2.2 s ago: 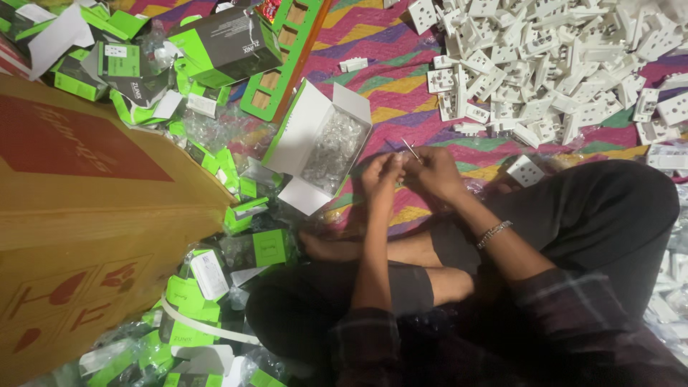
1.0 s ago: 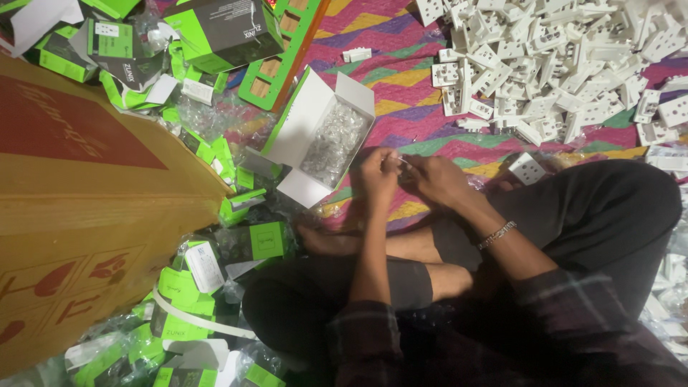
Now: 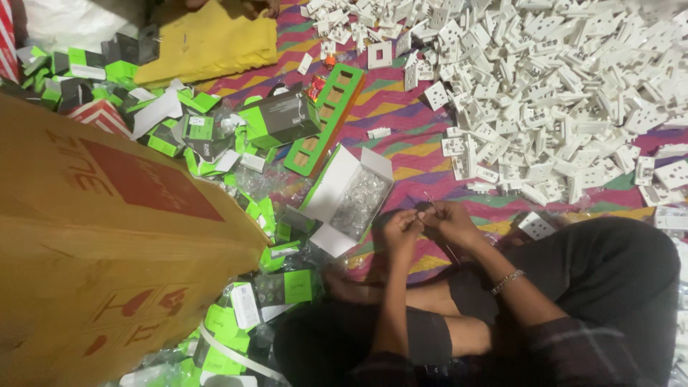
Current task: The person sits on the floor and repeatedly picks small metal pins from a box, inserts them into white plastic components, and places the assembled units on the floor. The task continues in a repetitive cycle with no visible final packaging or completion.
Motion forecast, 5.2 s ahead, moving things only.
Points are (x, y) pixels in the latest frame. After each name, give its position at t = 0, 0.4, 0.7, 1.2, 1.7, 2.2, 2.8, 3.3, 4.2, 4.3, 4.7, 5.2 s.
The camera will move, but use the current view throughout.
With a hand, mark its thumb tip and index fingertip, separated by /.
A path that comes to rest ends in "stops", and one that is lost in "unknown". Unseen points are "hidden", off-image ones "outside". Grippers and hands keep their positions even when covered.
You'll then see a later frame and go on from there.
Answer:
small screwdriver: (436, 214) (437, 210) (440, 212) (474, 209) (459, 212) (456, 214) (455, 215) (451, 217) (457, 211) stops
small clear plastic screw packet: (420, 216) (424, 222) (432, 225) (417, 222) (419, 221) (419, 224) (418, 223) (432, 222) (436, 216) (436, 216) (433, 214) (423, 212)
left hand: (422, 219)/(418, 211) (427, 221)/(430, 220) (433, 242)/(439, 240) (420, 225)/(421, 212) (416, 220)/(415, 208) (410, 217)/(408, 204) (412, 217)/(412, 215) (429, 222)/(432, 215) (434, 223)/(434, 214) (433, 222)/(433, 214) (430, 221)/(430, 213) (420, 217)/(418, 211)
right hand: (418, 213)/(420, 220) (425, 207)/(423, 216) (428, 210)/(430, 213) (459, 210)/(465, 210) (447, 217)/(459, 216) (444, 218)/(454, 217) (443, 219)/(453, 219) (440, 223)/(440, 214) (443, 217)/(438, 217) (443, 218)/(438, 218) (443, 217)/(441, 213) (443, 218)/(440, 212)

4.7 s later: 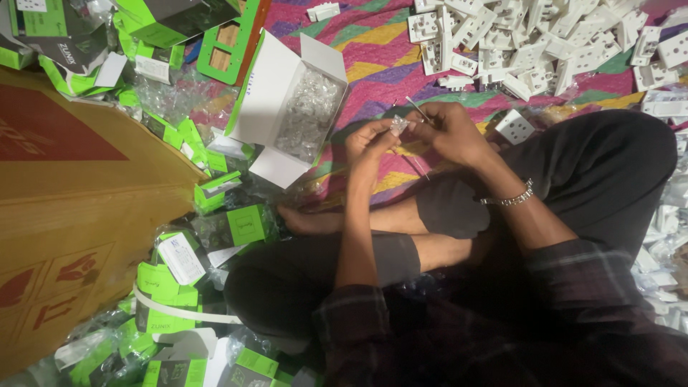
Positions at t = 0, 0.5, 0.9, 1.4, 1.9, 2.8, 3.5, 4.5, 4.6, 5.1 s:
small screwdriver: (427, 118) (424, 121) (424, 122) (423, 123) (423, 125) (424, 119) (428, 118) (427, 120) (425, 118) (415, 126)
right hand: (410, 129)/(408, 124) (409, 130)/(407, 122) (408, 131)/(406, 127) (409, 131)/(413, 128) (411, 133)/(418, 134) (411, 128)/(412, 132) (413, 125)/(408, 132) (410, 128)/(410, 125) (409, 129)/(411, 129) (403, 132)/(408, 135)

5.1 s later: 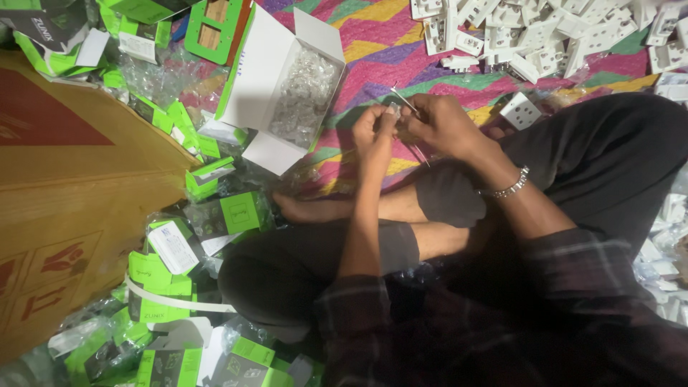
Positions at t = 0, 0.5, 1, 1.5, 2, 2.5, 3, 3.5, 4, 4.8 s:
small screwdriver: (416, 111) (401, 125) (416, 108) (415, 109) (440, 89) (439, 81) (477, 64) (545, 62) (564, 60) (457, 75)
small clear plastic screw packet: (394, 112) (386, 119) (389, 113) (393, 116) (405, 133) (387, 127) (383, 127) hidden hidden hidden
left hand: (393, 110)/(397, 113) (383, 112)/(388, 112) (382, 113)/(386, 109) (392, 113)/(395, 114) (406, 131)/(405, 130) (379, 128)/(383, 116) (380, 126)/(377, 133) (112, 257)/(88, 274) (307, 119)/(301, 103) (319, 137)/(317, 129)
right hand: (403, 118)/(409, 120) (394, 137)/(392, 127) (401, 116)/(399, 111) (403, 117)/(409, 115) (429, 88)/(422, 92) (426, 83)/(420, 82) (494, 33)/(478, 54) (584, 29)/(558, 39) (584, 17)/(560, 33) (452, 95)/(458, 77)

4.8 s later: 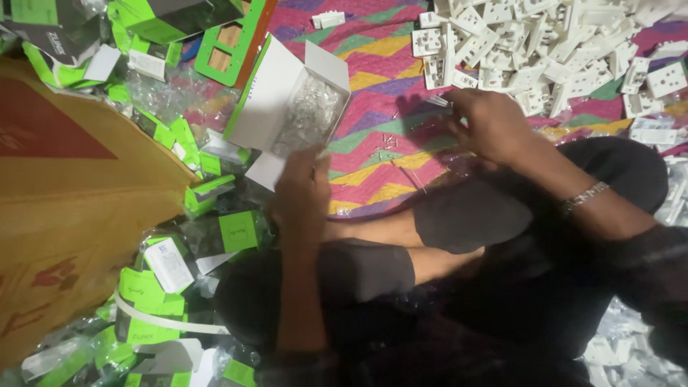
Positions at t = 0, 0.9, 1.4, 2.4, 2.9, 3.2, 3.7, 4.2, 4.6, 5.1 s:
small screwdriver: (451, 106) (437, 112) (431, 115) (437, 101) (445, 108) (424, 107) (435, 85) (421, 114) (418, 117) (429, 105)
small clear plastic screw packet: (323, 154) (348, 142) (392, 142) (379, 138) (379, 137) (379, 136) (376, 137) stops
left hand: (321, 159)/(318, 151) (340, 140)/(346, 142) (391, 141)/(389, 135) (376, 140)/(380, 141) (376, 139)/(379, 139) (377, 141)/(378, 139) (372, 141)/(374, 140) stops
right hand: (446, 125)/(452, 108) (430, 130)/(433, 120) (417, 132)/(421, 131) (433, 123)/(431, 101) (433, 116)/(427, 103) (413, 109)/(411, 102) (426, 97)/(427, 85) (410, 118)/(412, 115) (413, 128)/(408, 126) (430, 122)/(422, 122)

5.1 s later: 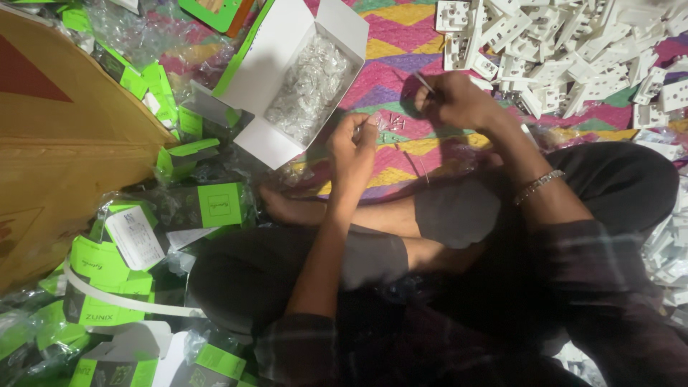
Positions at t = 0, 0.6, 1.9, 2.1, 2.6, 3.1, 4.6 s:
small screwdriver: (433, 92) (437, 99) (414, 104) (408, 110) (401, 118) (398, 127) (377, 123)
small clear plastic screw packet: (374, 121) (375, 122) (384, 128) (384, 126) (376, 119) (383, 129) (360, 125)
left hand: (372, 123)/(372, 120) (371, 123)/(371, 123) (374, 128)/(376, 127) (384, 128)/(382, 123) (373, 125)/(375, 117) (374, 130)/(378, 115) (356, 128)/(359, 128)
right hand: (432, 110)/(424, 109) (423, 115)/(425, 117) (392, 119)/(395, 120) (389, 124)/(387, 128) (392, 129)/(382, 119) (391, 136)/(402, 141) (361, 130)/(364, 130)

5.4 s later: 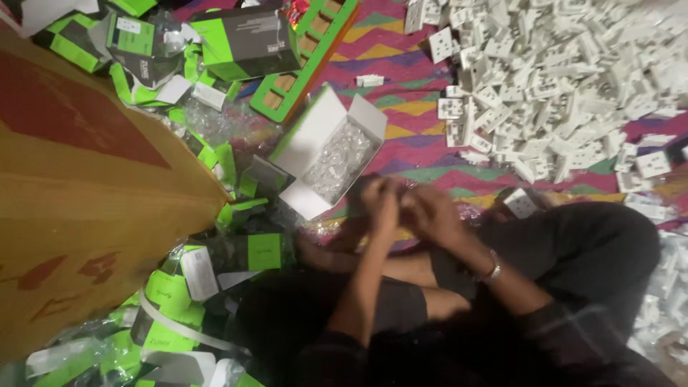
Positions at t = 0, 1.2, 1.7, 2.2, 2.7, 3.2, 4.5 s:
small screwdriver: hidden (437, 174) (437, 174) (421, 180) (414, 196) (393, 196) (397, 191)
small clear plastic screw packet: (400, 190) (404, 188) (404, 187) (393, 187) (383, 194) (371, 202) (377, 197)
left hand: (387, 177)/(391, 185) (400, 189)/(400, 179) (396, 186)/(396, 174) (387, 184)/(390, 187) (368, 236)/(358, 234) (367, 198)/(362, 175) (372, 195)/(374, 192)
right hand: (411, 208)/(408, 200) (422, 176)/(420, 180) (421, 171)/(417, 174) (413, 190)/(414, 187) (400, 210)/(397, 205) (382, 211)/(378, 188) (393, 192)/(385, 187)

